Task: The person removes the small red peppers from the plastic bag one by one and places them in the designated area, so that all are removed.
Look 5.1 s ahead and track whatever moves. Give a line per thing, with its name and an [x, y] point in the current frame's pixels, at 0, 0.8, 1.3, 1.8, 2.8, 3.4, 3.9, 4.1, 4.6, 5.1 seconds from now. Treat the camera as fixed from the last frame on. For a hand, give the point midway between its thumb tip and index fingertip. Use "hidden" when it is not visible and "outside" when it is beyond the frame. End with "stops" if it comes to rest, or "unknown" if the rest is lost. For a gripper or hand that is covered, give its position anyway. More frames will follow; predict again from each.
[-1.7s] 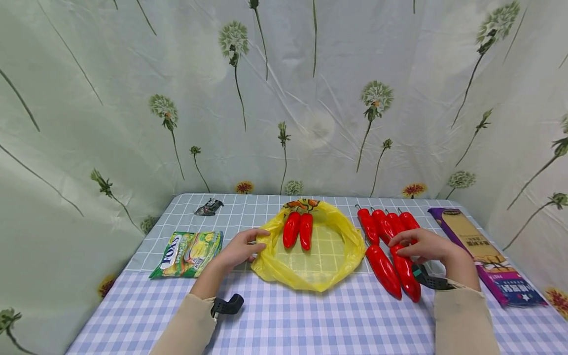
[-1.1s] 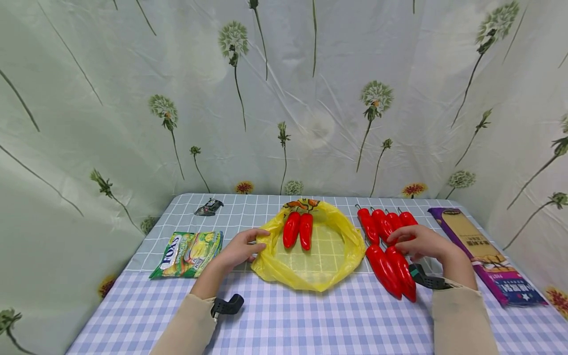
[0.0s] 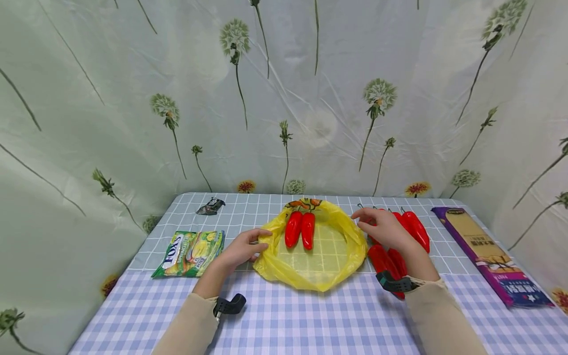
small red pepper: [308, 230] [308, 230] [308, 230] [308, 231] [315, 242] [315, 246] [321, 240] [326, 238] [337, 239] [358, 241]
right hand: [354, 223] [315, 225] [306, 224] [302, 225] [303, 235] [304, 239] [311, 233] [316, 230] [330, 230] [351, 230]

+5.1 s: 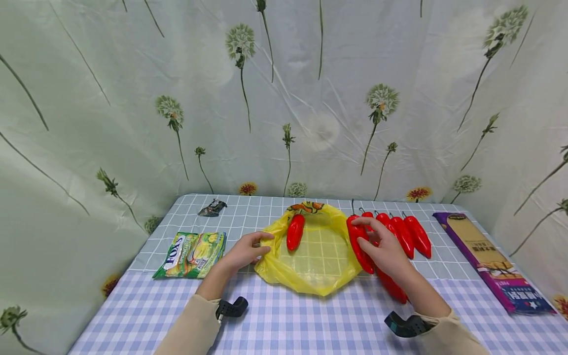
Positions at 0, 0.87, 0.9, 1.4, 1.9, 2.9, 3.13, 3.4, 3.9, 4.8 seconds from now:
small red pepper: [360, 245] [391, 246] [392, 246] [402, 249] [412, 253] [426, 269] [427, 272] [427, 274] [428, 277] [427, 279]
right hand: [353, 233] [386, 234] [387, 234] [394, 233] [403, 237] [414, 254] [414, 257] [413, 260] stops

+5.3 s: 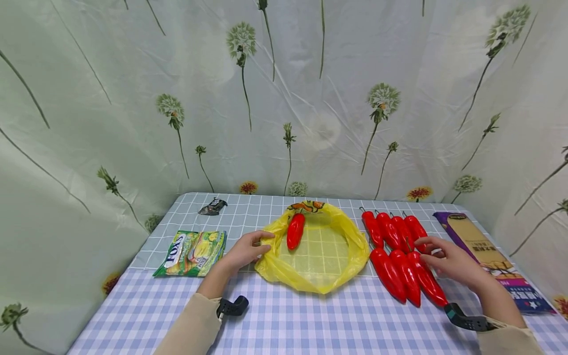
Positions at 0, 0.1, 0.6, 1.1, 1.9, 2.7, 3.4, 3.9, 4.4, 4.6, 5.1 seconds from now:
right hand: [417, 254] [417, 251] [406, 232] [379, 219] [338, 223] [311, 227] [297, 229] [293, 227] [292, 229] stops

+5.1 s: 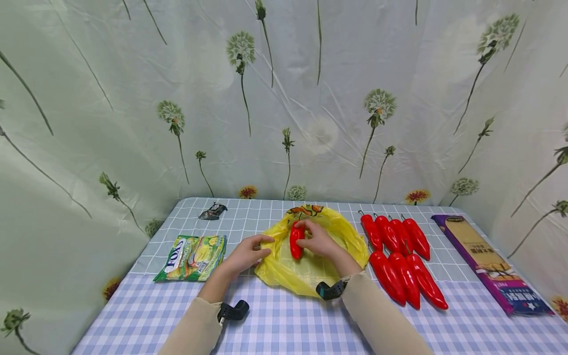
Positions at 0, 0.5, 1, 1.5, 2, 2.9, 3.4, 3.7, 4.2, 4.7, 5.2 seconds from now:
small red pepper: [296, 242] [297, 245] [299, 247] [299, 251] [303, 252] [316, 254] [334, 251] [348, 249] [370, 246] [389, 243] [407, 242]
right hand: [293, 236] [293, 240] [294, 244] [292, 248] [296, 250] [312, 253] [330, 247] [342, 241] [365, 236] [386, 233] [404, 230]

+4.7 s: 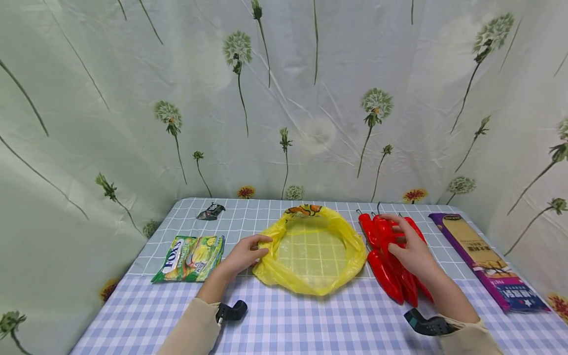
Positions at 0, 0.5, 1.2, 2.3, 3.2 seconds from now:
small red pepper: [387, 242] [405, 241] [425, 250] [433, 268] [436, 271]
right hand: [383, 232] [401, 229] [421, 236] [424, 254] [423, 252]

